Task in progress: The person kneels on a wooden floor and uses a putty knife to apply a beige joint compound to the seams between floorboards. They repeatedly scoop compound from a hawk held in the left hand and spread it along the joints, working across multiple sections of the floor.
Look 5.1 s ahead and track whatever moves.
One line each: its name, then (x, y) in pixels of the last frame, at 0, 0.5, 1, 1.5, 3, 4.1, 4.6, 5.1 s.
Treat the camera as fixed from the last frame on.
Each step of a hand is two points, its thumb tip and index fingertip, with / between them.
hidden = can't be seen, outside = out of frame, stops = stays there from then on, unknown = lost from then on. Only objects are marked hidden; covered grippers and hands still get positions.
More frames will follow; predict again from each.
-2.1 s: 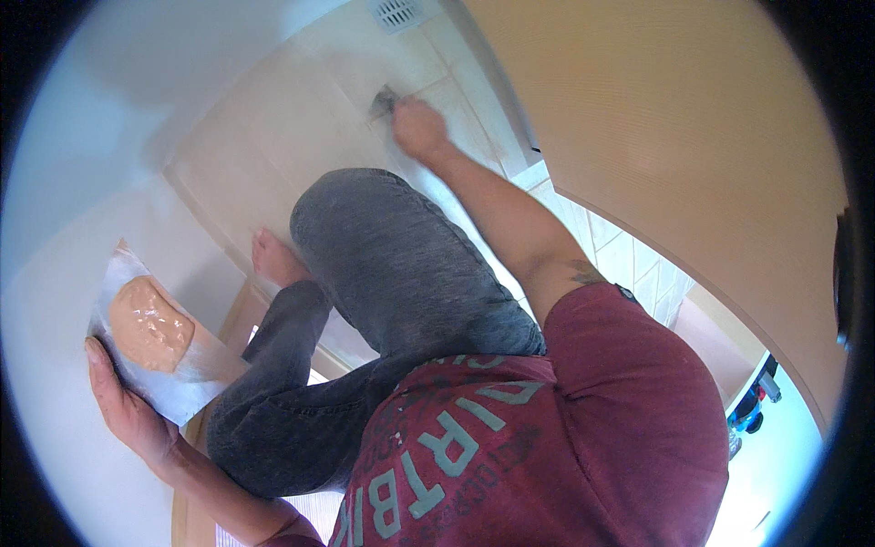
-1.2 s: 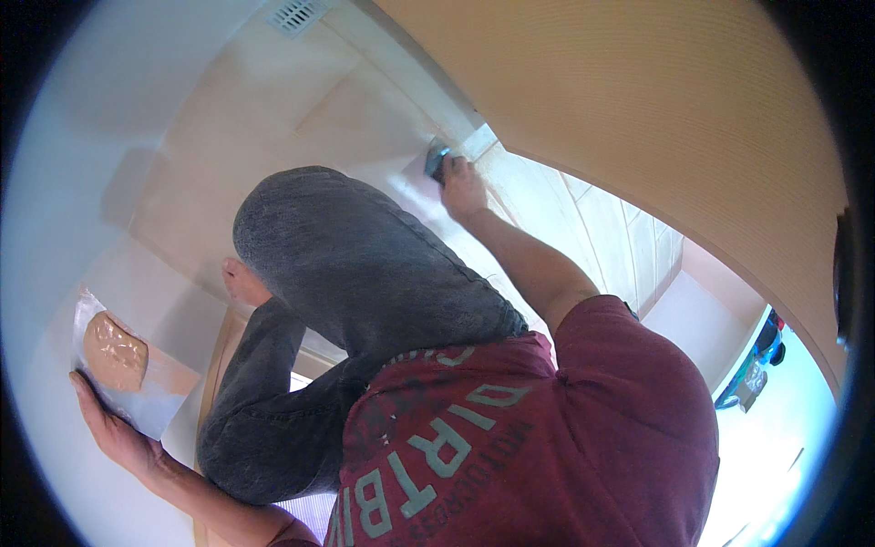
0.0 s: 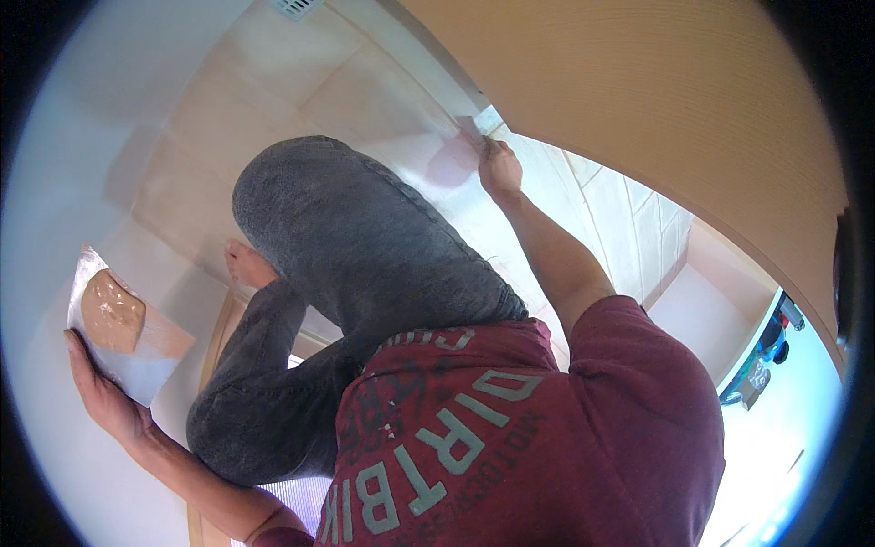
large silver metal scraper: (123, 328) (125, 320) (129, 301) (129, 379) (168, 377) (169, 366) stops
small dark putty scraper: (472, 135) (424, 136) (181, 214) (273, 100) (251, 83) (312, 101) (339, 111) (249, 77)
left hand: (72, 343)/(84, 313) (76, 344)/(88, 311) (85, 330)/(100, 297) (113, 443)/(107, 407) (145, 429)/(140, 407) (145, 414)/(137, 395) stops
right hand: (484, 150)/(483, 141) (430, 153)/(430, 140) (229, 175)/(160, 223) (276, 108)/(274, 108) (263, 71)/(246, 83) (327, 85)/(308, 104) (353, 104)/(337, 116) (265, 63)/(249, 67)

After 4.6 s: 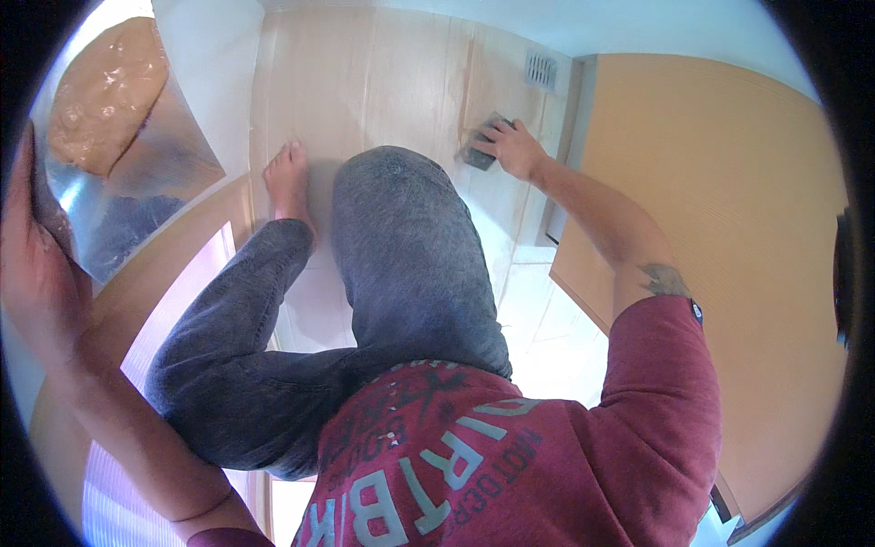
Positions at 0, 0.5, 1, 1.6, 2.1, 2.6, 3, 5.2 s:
large silver metal scraper: (120, 148) (124, 149) (126, 140) (132, 142) (137, 144) (135, 141) (135, 137) hidden
small dark putty scraper: (484, 142) (468, 40) (481, 40) (478, 50) (466, 35) (518, 31) (459, 107) (479, 211)
right hand: (501, 152)/(477, 144) (492, 50)/(477, 35) (511, 55)/(496, 36) (502, 62)/(487, 45) (493, 39)/(474, 28) (518, 39)/(513, 34) (491, 113)/(475, 106) (490, 223)/(473, 212)

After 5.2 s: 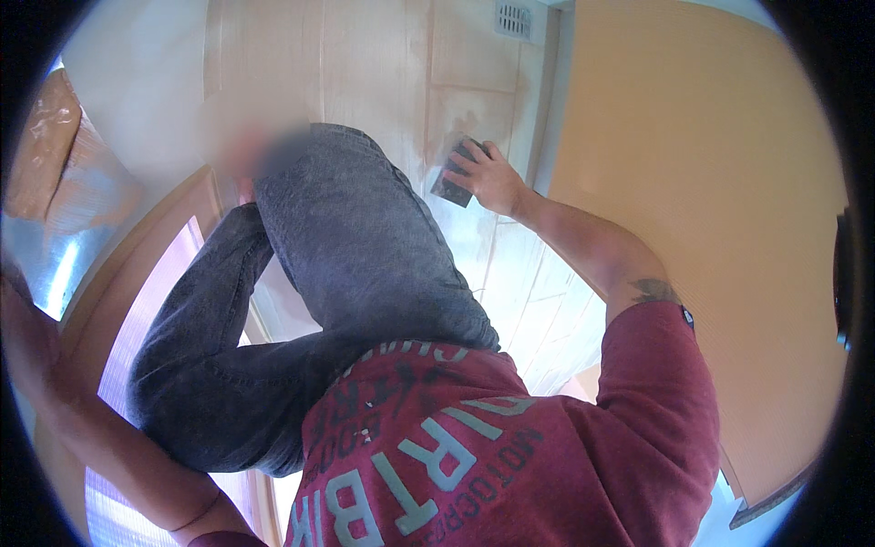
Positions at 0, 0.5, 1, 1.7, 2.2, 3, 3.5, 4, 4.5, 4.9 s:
large silver metal scraper: hidden hidden hidden hidden hidden (637, 75) (720, 260) (461, 3) (335, 6) (360, 11)
small dark putty scraper: (458, 171) (461, 171) (444, 186) (529, 130) (600, 128) (682, 222) (673, 255) (675, 349) (637, 335) (617, 343)
right hand: (471, 183)/(452, 172) (477, 172)/(451, 166) (450, 205)/(438, 193) (551, 137)/(532, 124) (632, 133)/(610, 106) (701, 235)/(689, 205) (693, 269)/(681, 248) (686, 364)/(687, 335) (660, 352)/(650, 327) (642, 356)/(631, 337)

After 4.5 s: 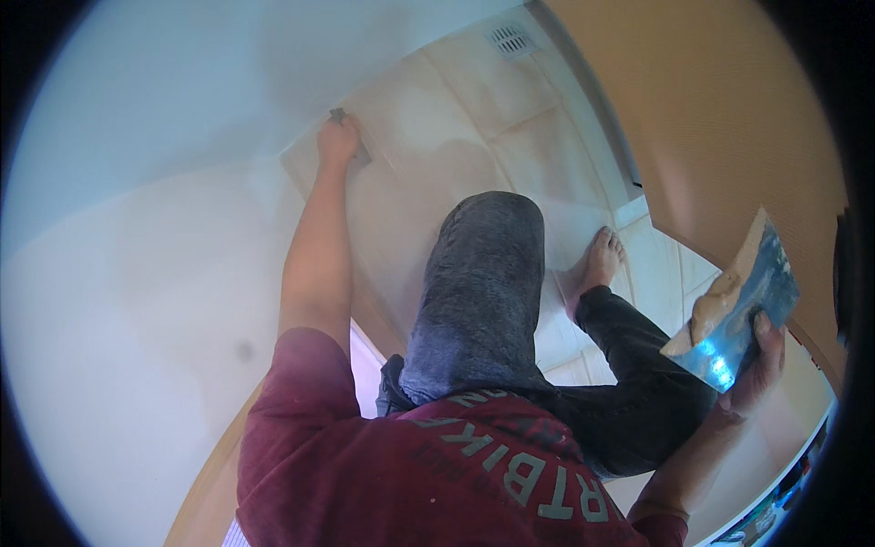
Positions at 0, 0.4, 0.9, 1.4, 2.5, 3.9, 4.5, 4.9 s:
large silver metal scraper: (350, 137) (371, 127) (391, 168) (402, 155) (319, 327) (453, 499) (452, 508) (459, 509)
small dark putty scraper: (736, 304) (726, 319) (725, 314) (724, 308) (450, 142) (398, 109) (386, 126) (372, 103)
left hand: (345, 119)/(343, 127) (369, 104)/(361, 109) (388, 133)/(385, 135) (420, 165)/(413, 166) (273, 342)/(287, 312) (414, 510)/(420, 499) (419, 511)/(411, 495) (428, 515)/(414, 504)
right hand: (767, 318)/(754, 284) (756, 327)/(747, 303) (754, 326)/(745, 299) (758, 319)/(744, 288) (478, 133)/(439, 141) (417, 110)/(418, 104) (401, 113)/(403, 109) (392, 92)/(386, 91)

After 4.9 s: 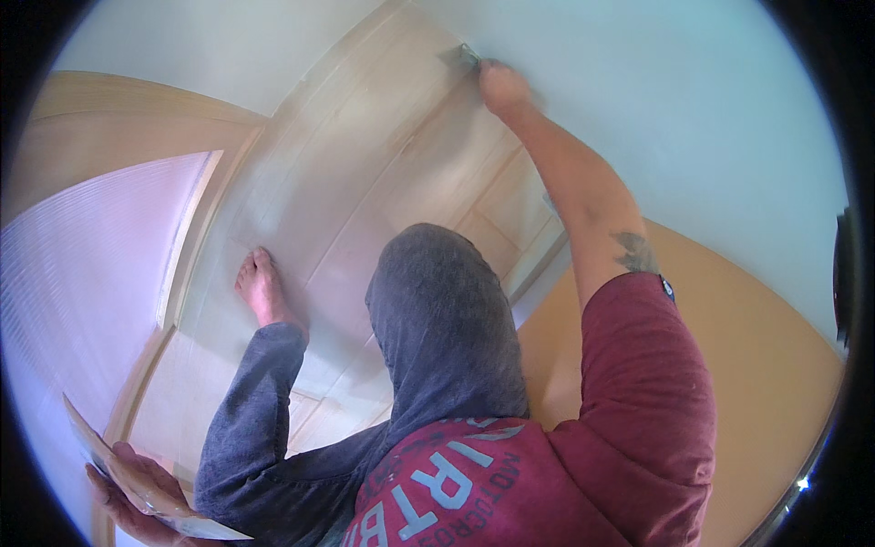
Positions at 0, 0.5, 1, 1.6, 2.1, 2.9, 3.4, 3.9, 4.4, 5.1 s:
large silver metal scraper: (139, 484) (142, 488) (142, 455) (139, 461) (140, 453) (143, 462) (147, 463) (145, 453) (139, 441) (147, 445)
small dark putty scraper: (468, 59) (472, 59) (387, 178) (388, 99) (371, 115) (467, 69) (419, 95) (443, 80) (467, 105) (467, 59)
left hand: (99, 467)/(83, 433) (95, 477)/(83, 451) (82, 467)/(75, 424) (93, 466)/(97, 434) (92, 459)/(96, 431) (98, 472)/(106, 445) (97, 470)/(101, 440) (96, 465)/(94, 432) (93, 452)/(94, 415) (97, 457)/(99, 422)
right hand: (487, 78)/(483, 71) (487, 76)/(487, 79) (392, 200)/(394, 193) (361, 121)/(373, 121) (354, 145)/(367, 144) (445, 81)/(451, 87) (412, 121)/(419, 124) (457, 93)/(462, 92) (472, 119)/(471, 111) (482, 66)/(485, 64)

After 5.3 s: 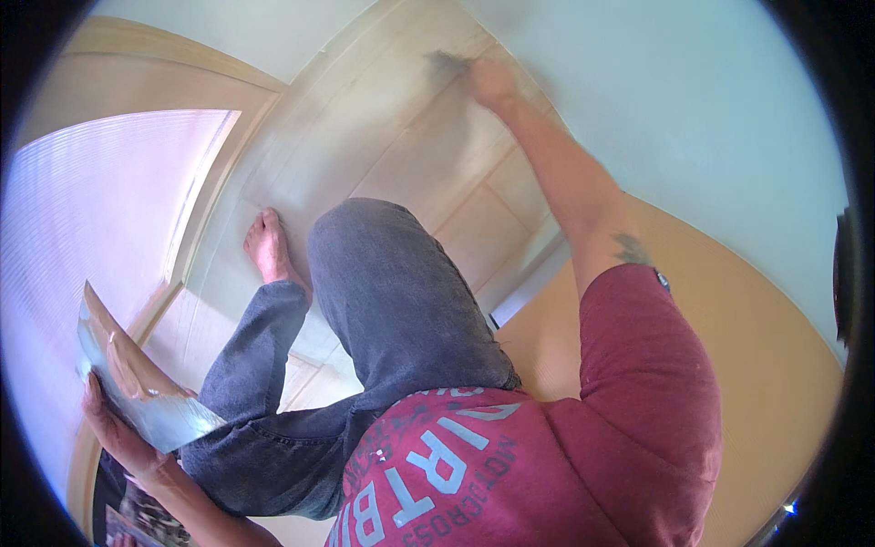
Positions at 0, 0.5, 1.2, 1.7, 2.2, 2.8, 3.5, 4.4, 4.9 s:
large silver metal scraper: (137, 380) (133, 360) (131, 353) (125, 349) (129, 360) stops
small dark putty scraper: (453, 64) (408, 145) (399, 108) (375, 142) (406, 100) (371, 181) (432, 77) (403, 178) (396, 112)
left hand: (90, 388)/(99, 354) (89, 375)/(98, 343) (88, 362)/(98, 332) (84, 362)/(93, 328) (90, 372)/(99, 342) (92, 368)/(102, 340) (92, 369)/(102, 344) (94, 375)/(102, 349) (94, 377)/(105, 352)
right hand: (471, 75)/(476, 78) (420, 156)/(397, 140) (402, 124)/(404, 128) (371, 163)/(374, 157) (422, 112)/(423, 111) (385, 190)/(363, 176) (450, 94)/(450, 94) (413, 186)/(398, 179) (411, 125)/(413, 126)

